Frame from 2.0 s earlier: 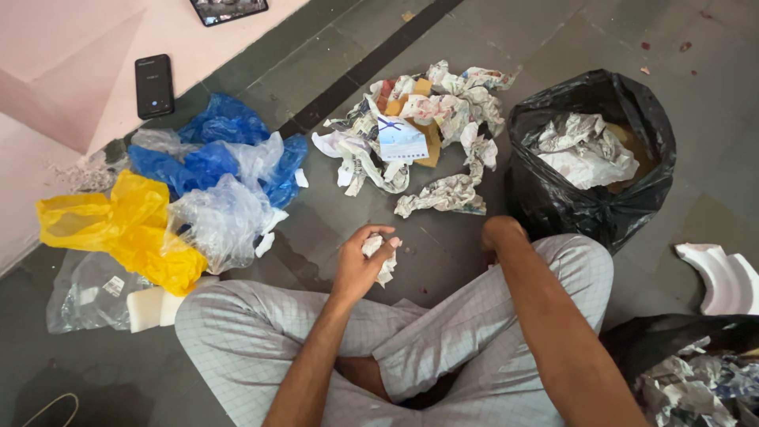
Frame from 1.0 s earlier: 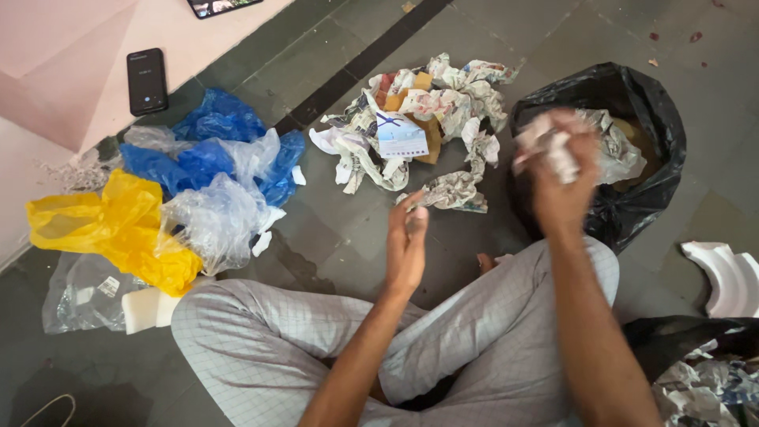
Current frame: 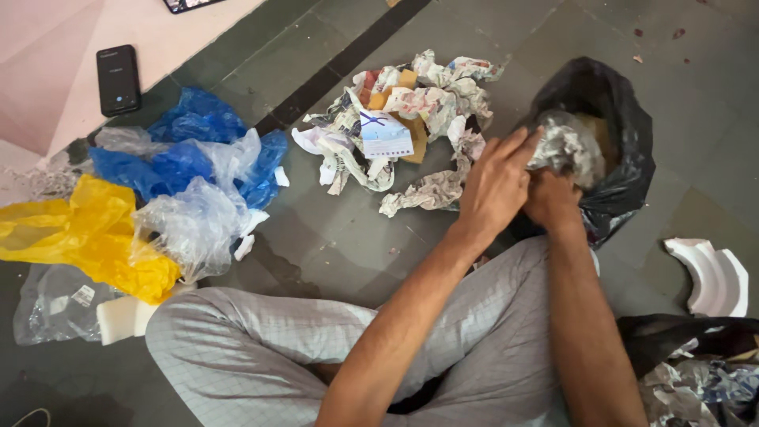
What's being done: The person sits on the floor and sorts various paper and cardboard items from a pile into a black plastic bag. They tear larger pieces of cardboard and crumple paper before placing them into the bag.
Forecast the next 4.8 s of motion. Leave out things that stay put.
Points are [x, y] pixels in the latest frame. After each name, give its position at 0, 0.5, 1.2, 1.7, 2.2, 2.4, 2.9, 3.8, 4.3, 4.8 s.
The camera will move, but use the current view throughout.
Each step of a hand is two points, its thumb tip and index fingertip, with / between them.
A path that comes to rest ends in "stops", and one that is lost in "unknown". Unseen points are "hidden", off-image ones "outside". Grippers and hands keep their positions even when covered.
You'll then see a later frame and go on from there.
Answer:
crumpled white paper: hidden hidden hidden [492, 256] [412, 245] [389, 252] [365, 234] [396, 223] [459, 209] [566, 158]
black plastic garbage bag: [584, 152] [553, 153] [550, 163] stops
left hand: [520, 175]/[537, 129] [504, 177]/[506, 127] [502, 249]/[512, 257] [491, 244]/[491, 248] [414, 251]/[403, 226] [383, 245]/[380, 229] [363, 246]/[345, 227] [393, 256]/[385, 217] [379, 225]/[360, 198] [407, 270]/[408, 251]
right hand: [520, 186]/[526, 176] [527, 168]/[545, 177] [529, 153]/[547, 164] [524, 156]/[541, 170] [531, 155]/[546, 169] [491, 175]/[513, 186] [380, 245]/[379, 202] [383, 230]/[375, 204] [442, 205]/[447, 199] [563, 154]/[573, 139]

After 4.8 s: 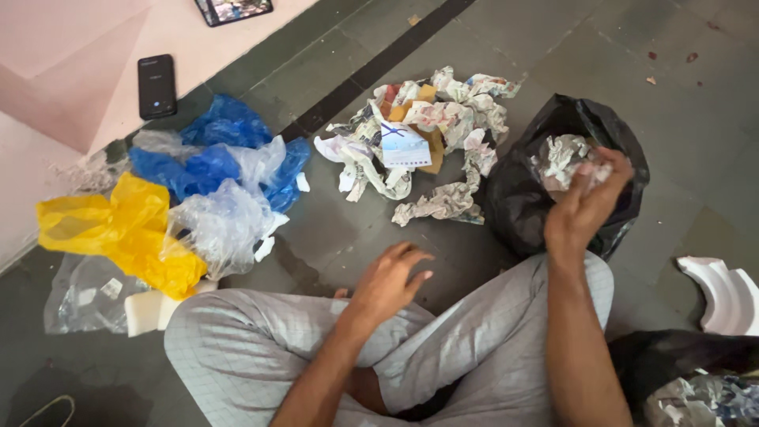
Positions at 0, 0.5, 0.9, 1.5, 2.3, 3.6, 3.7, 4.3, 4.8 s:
crumpled white paper: [591, 173] [577, 164] [550, 175] [569, 173] stops
pile of crumpled paper and cardboard: [415, 141] [415, 141] [415, 141] [415, 141] [406, 148] [397, 220] [391, 232] [389, 238] [389, 238]
newspaper piece with blue and orange print: [440, 117] [440, 117] [440, 117] [440, 117] [410, 119] [400, 179] [395, 196] [374, 209] [369, 193]
left hand: [430, 275]/[431, 256] [445, 265]/[448, 235] [566, 201]/[545, 160] [427, 269]/[431, 247] [381, 271]/[383, 245] [348, 220]/[339, 186] [353, 219]/[332, 172] [365, 213]/[351, 184] [392, 234]/[355, 172]
right hand: [589, 168]/[597, 156] [584, 179]/[610, 147] [519, 213]/[515, 190] [542, 173]/[535, 161] [378, 167]/[390, 128] [428, 224]/[420, 184] [424, 238]/[408, 206] [416, 250]/[415, 209] [404, 247]/[412, 175]

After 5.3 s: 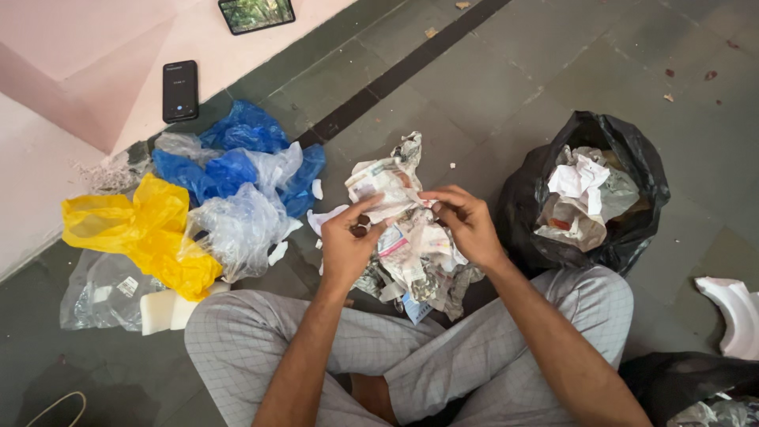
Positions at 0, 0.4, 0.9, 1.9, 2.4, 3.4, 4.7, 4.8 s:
black plastic garbage bag: [582, 193] [582, 193] [582, 193] [582, 193] [582, 193] [576, 183] [567, 190] [567, 190]
newspaper piece with blue and orange print: [385, 192] [398, 230] [392, 229] [588, 177] [609, 180] hidden hidden hidden
left hand: [391, 222]/[381, 193] [405, 226]/[401, 212] [393, 233]/[392, 197] [415, 238]/[416, 222] [494, 254]/[496, 212] [505, 215]/[516, 153] [377, 247]/[381, 214] [379, 246]/[382, 218]
right hand: [431, 208]/[419, 194] [402, 243]/[403, 210] [402, 256]/[399, 218] [569, 182]/[555, 161] [579, 167]/[605, 176] [542, 214]/[540, 186] [461, 262]/[453, 204] [462, 251]/[452, 218]

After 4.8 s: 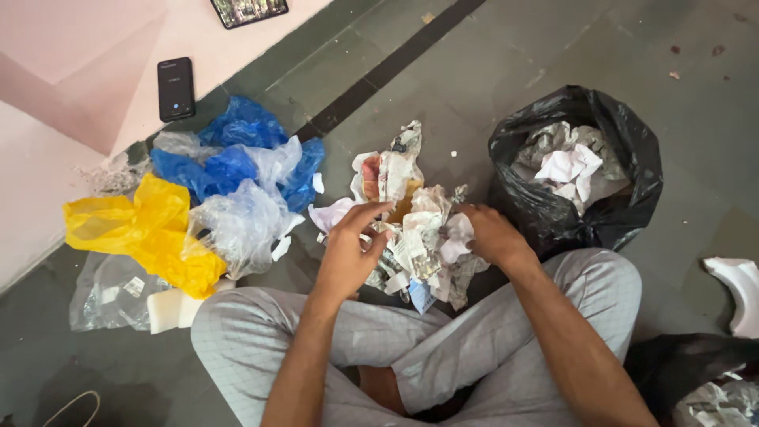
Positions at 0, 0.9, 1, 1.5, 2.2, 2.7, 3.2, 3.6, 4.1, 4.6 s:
white paper with a drawing: [457, 236] [399, 231] [398, 229] [410, 229] [391, 229] [428, 237] [408, 224] [417, 219] [415, 218] [442, 233]
left hand: [384, 238]/[387, 209] [424, 249]/[408, 204] [417, 245]/[406, 203] [394, 224]/[399, 209] [363, 213]/[374, 216] [399, 240]/[399, 230] [373, 219]/[380, 218] [389, 250]/[387, 198] [384, 255]/[375, 186] [412, 245]/[414, 220]
right hand: [467, 242]/[457, 209] [421, 232]/[414, 225] [422, 231]/[418, 224] [450, 209]/[450, 204] [419, 234]/[419, 226] [454, 199]/[457, 193] [435, 227]/[429, 215] [445, 243]/[441, 185] [448, 252]/[443, 185] [406, 250]/[409, 214]

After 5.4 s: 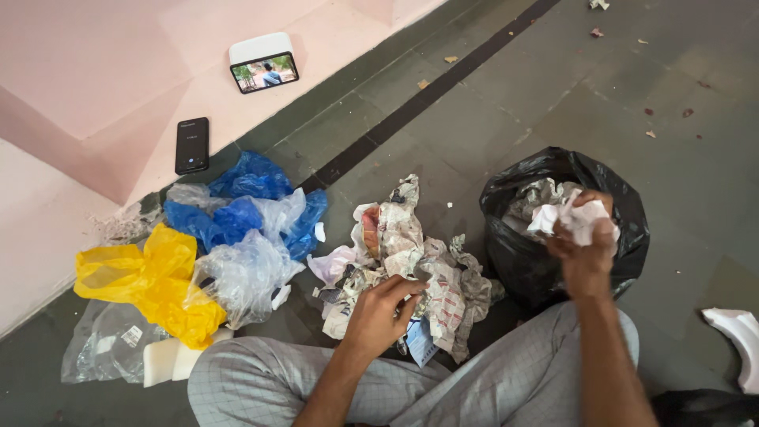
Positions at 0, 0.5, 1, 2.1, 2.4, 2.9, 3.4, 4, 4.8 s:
white paper with a drawing: [584, 221] [593, 216] [556, 215] hidden hidden hidden hidden hidden hidden
newspaper piece with red print: [444, 299] [444, 299] [444, 299] [444, 299] [444, 299] [438, 308] [441, 309] [443, 324] [443, 307]
left hand: [418, 299]/[424, 286] [474, 286]/[476, 250] [536, 238]/[506, 207] [406, 300]/[416, 268] [396, 302]/[390, 262] [401, 319]/[401, 271] [401, 317]/[403, 274] [412, 314]/[406, 270] [423, 314]/[409, 255]
right hand: [605, 223]/[583, 211] [595, 203]/[607, 196] [550, 241]/[535, 216] [462, 262]/[464, 263] [437, 325]/[425, 274] [447, 319]/[429, 288] [442, 303]/[441, 295] [441, 277]/[443, 267] [445, 277]/[455, 255]

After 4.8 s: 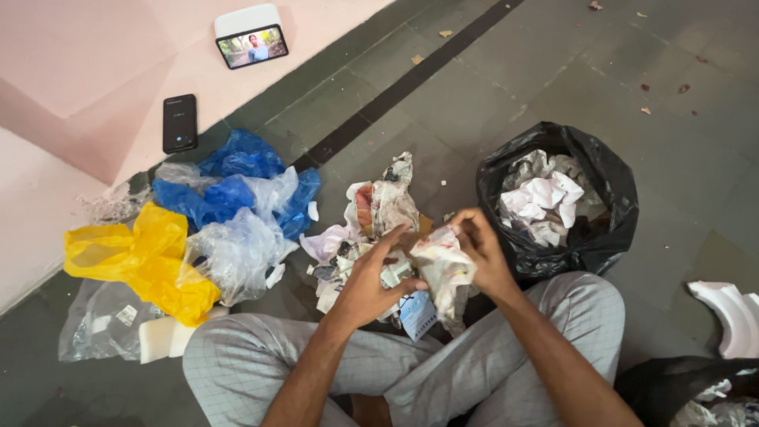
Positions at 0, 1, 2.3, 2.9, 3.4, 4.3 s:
newspaper piece with red print: [442, 268] [416, 266] [466, 235] [445, 255] [513, 229] hidden
left hand: [421, 286]/[408, 229] [376, 234]/[374, 230] [407, 255]/[397, 220] [411, 263]/[410, 244] [415, 274]/[416, 260] [463, 269]/[462, 234]
right hand: [443, 250]/[453, 228] [444, 239]/[431, 224] [472, 231]/[467, 229] [427, 249]/[426, 253] [499, 219]/[500, 227] [545, 225]/[550, 205]

